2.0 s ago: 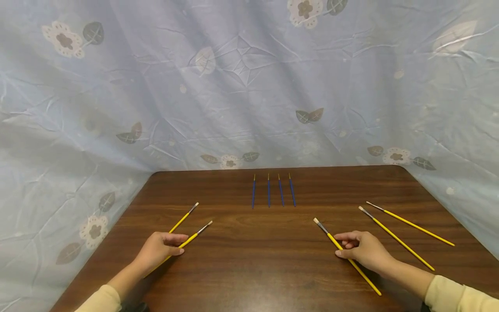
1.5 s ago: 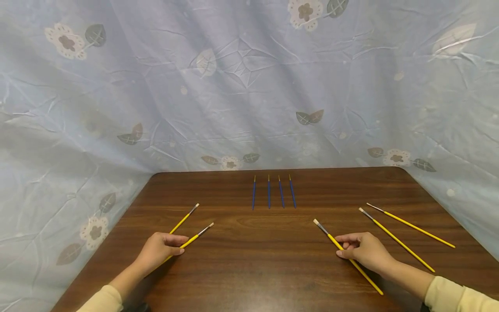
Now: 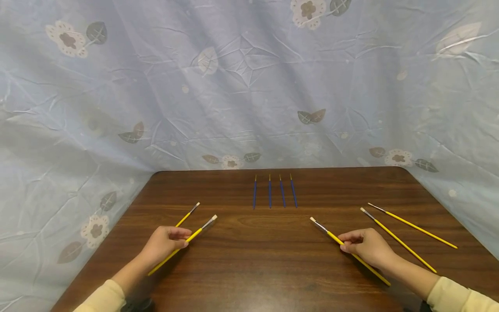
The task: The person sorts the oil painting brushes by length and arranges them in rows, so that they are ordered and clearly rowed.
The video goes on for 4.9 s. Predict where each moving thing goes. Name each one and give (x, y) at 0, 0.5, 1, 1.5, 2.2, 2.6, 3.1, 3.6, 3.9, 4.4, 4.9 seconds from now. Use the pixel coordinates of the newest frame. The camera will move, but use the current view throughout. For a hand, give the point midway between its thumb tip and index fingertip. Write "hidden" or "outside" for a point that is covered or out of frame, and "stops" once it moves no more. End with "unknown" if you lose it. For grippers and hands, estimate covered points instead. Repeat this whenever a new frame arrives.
yellow paintbrush with wide flat bristles: (184, 244) (197, 243) (212, 244) (232, 243) (257, 241) (263, 242) (270, 246) (272, 248) stops
yellow paintbrush with wide flat bristles: (350, 251) (346, 247) (337, 243) (324, 239) (306, 239) (299, 241) (293, 247) (291, 250) stops
left hand: (190, 238) (202, 235) (216, 234) (236, 233) (259, 230) (265, 231) (272, 236) (273, 238) stops
right hand: (338, 244) (334, 239) (326, 235) (316, 231) (300, 230) (295, 232) (289, 236) (288, 240) stops

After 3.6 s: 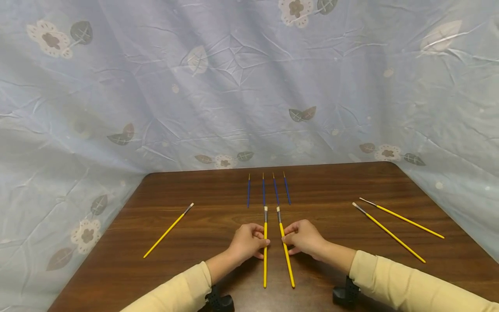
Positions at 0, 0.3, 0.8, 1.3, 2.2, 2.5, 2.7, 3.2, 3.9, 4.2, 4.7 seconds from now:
left hand: (267, 236) (267, 237) (267, 239) (267, 239) (267, 238) (267, 238) (267, 237) (266, 236) (254, 234) (240, 232) (212, 224)
right hand: (282, 238) (281, 239) (280, 240) (281, 239) (281, 238) (281, 238) (281, 238) (282, 236) (289, 231) (298, 227) (321, 217)

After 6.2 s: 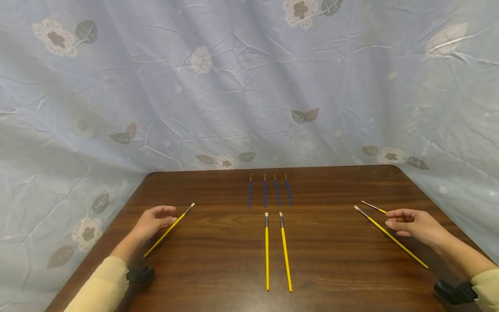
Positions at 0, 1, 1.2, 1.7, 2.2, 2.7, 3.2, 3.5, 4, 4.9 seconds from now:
slim yellow paintbrush: (169, 230) (169, 230) (169, 230) (169, 230) (169, 231) (170, 230) (170, 229) (171, 229) (180, 229) (206, 237)
slim yellow paintbrush: (391, 237) (391, 237) (392, 237) (392, 237) (392, 237) (393, 236) (393, 235) (393, 234) (389, 231) (357, 233)
left hand: (177, 213) (181, 220) (180, 220) (180, 221) (180, 221) (180, 221) (180, 220) (181, 218) (188, 218) (213, 223)
right hand: (384, 219) (380, 223) (379, 224) (377, 225) (377, 226) (377, 225) (378, 224) (379, 223) (375, 220) (345, 223)

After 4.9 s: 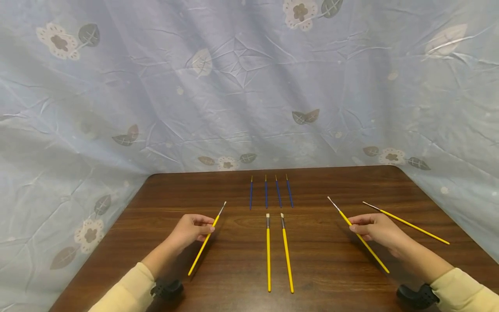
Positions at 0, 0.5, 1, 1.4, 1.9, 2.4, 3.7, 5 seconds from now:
slim yellow paintbrush: (207, 237) (223, 245) (234, 251) (238, 253) (243, 254) (245, 253) stops
slim yellow paintbrush: (358, 234) (343, 240) (330, 247) (321, 252) (314, 255) (310, 255) stops
left hand: (214, 224) (228, 230) (238, 236) (241, 238) (245, 240) stops
right hand: (347, 224) (333, 229) (321, 236) (313, 241) (307, 246) (304, 247) stops

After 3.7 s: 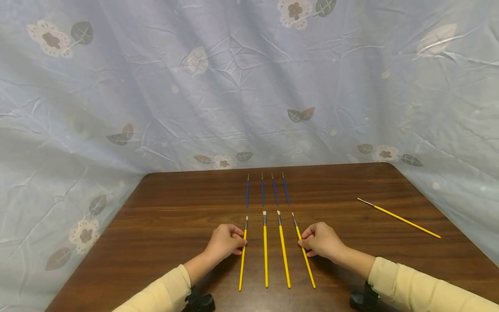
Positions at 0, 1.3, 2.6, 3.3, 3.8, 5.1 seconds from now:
right hand: (300, 242) (299, 241) (357, 207) (384, 202) (385, 210) (385, 212)

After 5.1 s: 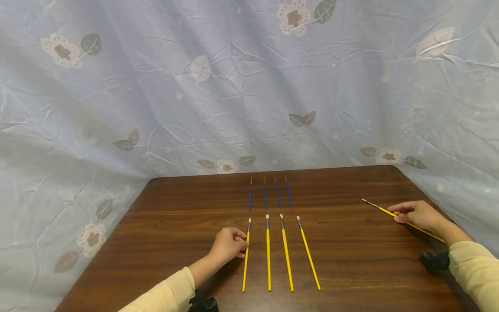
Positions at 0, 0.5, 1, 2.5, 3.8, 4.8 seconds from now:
slim yellow paintbrush: (404, 221) (401, 221) (392, 224) (343, 243) (331, 252) (329, 251)
right hand: (389, 215) (387, 213) (378, 214) (333, 231) (323, 239) (324, 238)

